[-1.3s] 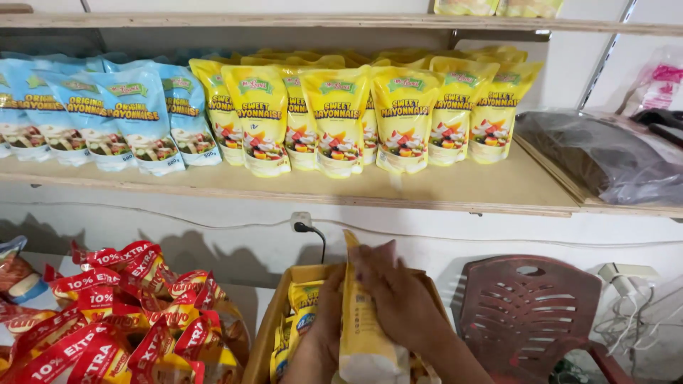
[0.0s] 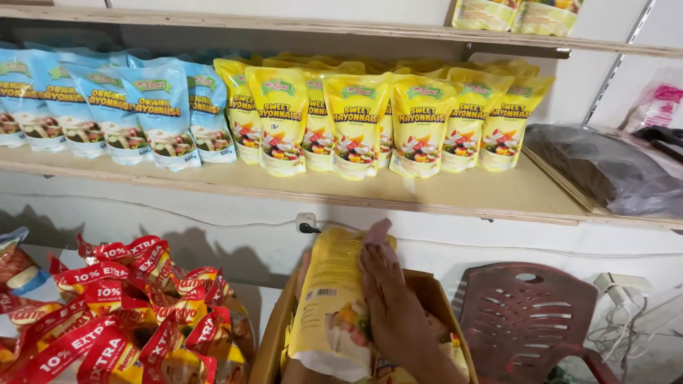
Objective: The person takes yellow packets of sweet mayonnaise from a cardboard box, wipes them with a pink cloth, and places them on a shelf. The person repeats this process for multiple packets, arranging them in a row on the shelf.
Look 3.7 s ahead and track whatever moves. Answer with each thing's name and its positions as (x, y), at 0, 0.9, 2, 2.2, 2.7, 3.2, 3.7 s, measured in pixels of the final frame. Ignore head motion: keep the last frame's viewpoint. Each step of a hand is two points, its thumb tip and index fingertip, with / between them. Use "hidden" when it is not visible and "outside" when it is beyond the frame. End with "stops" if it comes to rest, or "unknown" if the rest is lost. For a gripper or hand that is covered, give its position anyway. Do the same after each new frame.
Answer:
yellow sweet mayonnaise packet: (334, 304) (347, 307) (371, 317) (368, 318) (359, 294) (363, 293) (331, 286)
pink cloth: (379, 239) (357, 266) (333, 312) (338, 320) (350, 339) (348, 328) (395, 332)
left hand: (312, 264)/(347, 261) (321, 337)/(346, 330) (336, 362)/(348, 344) unknown
right hand: (369, 283)/(367, 258) (355, 308)/(339, 279) (361, 307)/(350, 294) (405, 271)/(395, 264) (370, 342)/(361, 325) (359, 323)/(355, 309) (405, 314)/(386, 307)

